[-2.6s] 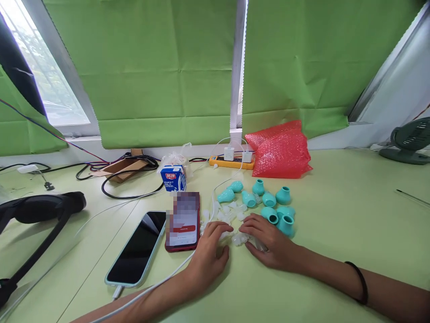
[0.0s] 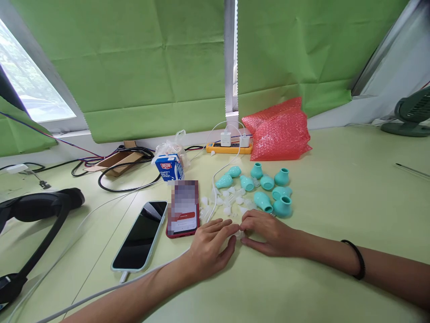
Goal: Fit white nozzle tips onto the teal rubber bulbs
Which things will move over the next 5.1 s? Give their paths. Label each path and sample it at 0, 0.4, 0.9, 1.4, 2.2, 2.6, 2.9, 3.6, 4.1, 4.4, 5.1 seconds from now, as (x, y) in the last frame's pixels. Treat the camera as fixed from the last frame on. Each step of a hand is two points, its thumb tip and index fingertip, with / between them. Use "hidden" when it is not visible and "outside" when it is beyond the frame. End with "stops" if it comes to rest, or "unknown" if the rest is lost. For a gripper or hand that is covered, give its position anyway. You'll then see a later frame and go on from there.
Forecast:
teal rubber bulb: (283, 207) (283, 207) (283, 207) (283, 207) (283, 207) (283, 207) (282, 212) (280, 206) (227, 234) (219, 237) (221, 240)
translucent white nozzle tip: (239, 234) (241, 233) (235, 231) (236, 238) (245, 229) (258, 185) (256, 187) (266, 180) (227, 203) (245, 220) (240, 238)
left hand: (233, 238)/(244, 231) (232, 245)/(246, 237) (231, 239)/(235, 225) (242, 246)/(242, 236) (240, 250)/(240, 223) (234, 240)/(242, 237) (227, 234)/(233, 236) (234, 243)/(240, 231) (229, 244)/(225, 210) (229, 241)/(230, 228) (241, 248)/(235, 235)
right hand: (245, 241)/(241, 233) (244, 241)/(238, 232) (247, 239)/(243, 232) (247, 240)/(243, 238) (254, 233)/(248, 223) (262, 186)/(263, 181) (258, 190)/(261, 181) (270, 181)/(268, 174) (235, 211)/(228, 201) (251, 222)/(246, 219) (252, 242)/(241, 235)

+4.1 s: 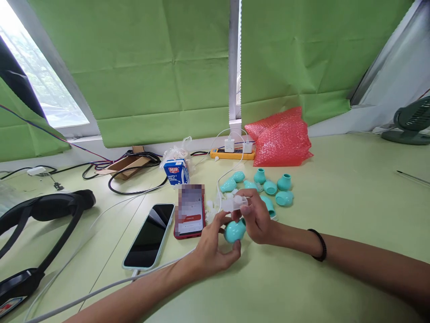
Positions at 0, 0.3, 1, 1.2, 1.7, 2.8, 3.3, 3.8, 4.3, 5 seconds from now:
teal rubber bulb: (234, 231) (227, 236) (228, 239) (229, 241) (230, 243) (233, 247) (234, 246) (233, 242) (232, 242) (234, 245)
translucent white nozzle tip: (234, 204) (251, 221) (246, 237) (247, 239) (245, 237) (249, 242) (248, 240) (246, 233) (245, 230) (247, 238)
left hand: (235, 243)/(232, 211) (235, 240)/(236, 228) (246, 247)/(240, 235) (246, 248)/(240, 237) (247, 247)/(240, 235) (249, 251)/(247, 233) (246, 248)/(244, 236) (243, 244)/(242, 228) (240, 241)/(240, 233) (243, 247)/(238, 237)
right hand: (241, 211)/(235, 202) (256, 222)/(251, 220) (257, 241)/(247, 234) (257, 244)/(247, 234) (248, 240)/(247, 244) (257, 217)/(250, 208) (250, 221)/(245, 216) (254, 219)/(249, 218) (252, 227)/(246, 224) (251, 245)/(244, 234)

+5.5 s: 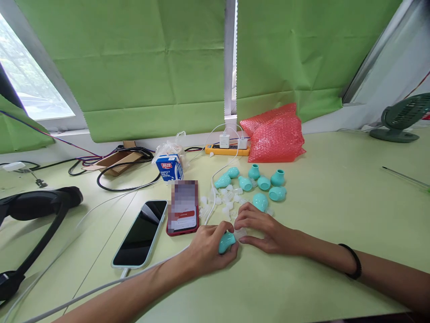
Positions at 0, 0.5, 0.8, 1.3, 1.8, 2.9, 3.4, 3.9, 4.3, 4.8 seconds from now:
left hand: (235, 245)/(233, 233) (234, 242)/(233, 226) (234, 242)/(234, 227) (233, 243)/(235, 229) (233, 239)/(233, 223) (235, 239)/(231, 234) (238, 243)/(237, 229) (237, 245)/(234, 233) (236, 248)/(234, 235) (236, 249)/(235, 238)
right hand: (242, 241)/(236, 233) (243, 239)/(238, 227) (243, 239)/(238, 226) (243, 239)/(237, 226) (241, 236)/(237, 223) (243, 236)/(240, 227) (244, 239)/(238, 226) (244, 243)/(237, 227) (244, 247)/(238, 232) (246, 249)/(239, 234)

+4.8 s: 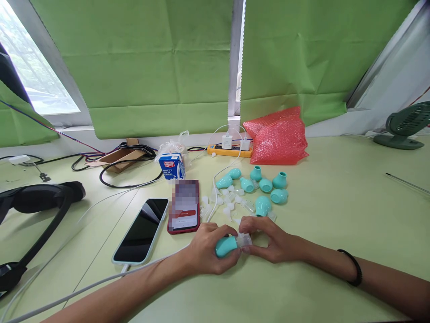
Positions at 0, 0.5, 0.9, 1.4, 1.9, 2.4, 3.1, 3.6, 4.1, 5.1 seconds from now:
teal rubber bulb: (226, 246) (226, 245) (226, 244) (225, 243) (221, 233) (221, 231) (221, 232) (220, 235) (222, 239) (311, 167)
translucent white nozzle tip: (243, 240) (242, 238) (243, 238) (241, 236) (237, 224) (234, 221) (236, 222) (235, 224) (236, 229) (318, 154)
translucent white nozzle cap: hidden hidden hidden hidden hidden (247, 212) (249, 218) (247, 222) (245, 227) (322, 148)
left hand: (236, 249)/(236, 238) (237, 249)/(236, 236) (237, 249)/(236, 236) (236, 247)/(234, 234) (234, 233)/(233, 220) (234, 231)/(232, 217) (236, 233)/(233, 218) (236, 234)/(234, 219) (236, 238)/(236, 223) (230, 233)/(238, 220)
right hand: (247, 250)/(241, 235) (244, 251)/(240, 233) (247, 248)/(239, 232) (244, 246)/(237, 232) (245, 231)/(239, 215) (250, 216)/(247, 209) (250, 223)/(250, 217) (250, 226)/(246, 219) (248, 229)/(239, 222) (326, 139)/(324, 140)

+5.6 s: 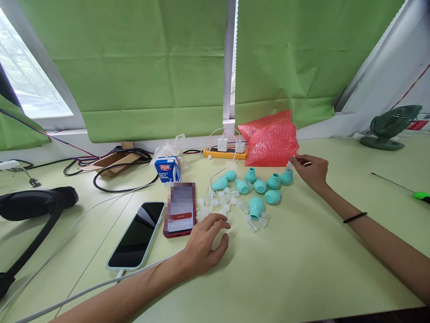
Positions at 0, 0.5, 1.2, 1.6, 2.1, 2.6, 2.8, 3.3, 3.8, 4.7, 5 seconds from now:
translucent white nozzle tip: hidden hidden hidden hidden (235, 215) (232, 230) (232, 234) stops
left hand: (225, 235)/(233, 231) (225, 235)/(232, 233) (225, 236)/(232, 234) (226, 234)/(232, 228) (228, 235)/(232, 227) (231, 237)/(229, 229) (230, 239)/(229, 229) (231, 243)/(231, 234) (229, 241)/(233, 234) (234, 240)/(237, 236) (235, 241)/(236, 235)
right hand: (292, 159)/(293, 159) (271, 176)/(270, 171) (243, 215)/(238, 210) (242, 216)/(242, 220) (242, 214)/(237, 217) (243, 229)/(238, 224) (246, 227)/(241, 221) (244, 224)/(244, 226) (242, 226)/(241, 228) (241, 235)/(239, 236) (241, 237)/(238, 237)

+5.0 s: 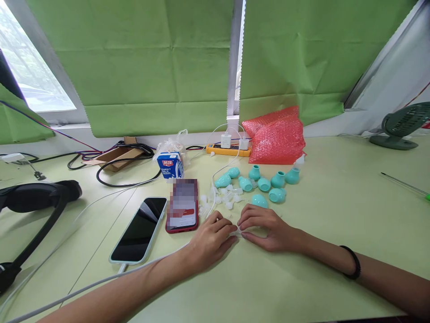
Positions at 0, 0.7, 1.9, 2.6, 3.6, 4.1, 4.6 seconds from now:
left hand: (238, 238)/(239, 233) (237, 238)/(239, 233) (235, 236)/(242, 227) (235, 236)/(239, 225) (232, 239)/(235, 243) stops
right hand: (244, 235)/(241, 234) (245, 236)/(241, 237) (243, 237)/(241, 218) (242, 236)/(240, 228) (243, 236)/(237, 228) (243, 240)/(234, 229) (243, 241)/(234, 225)

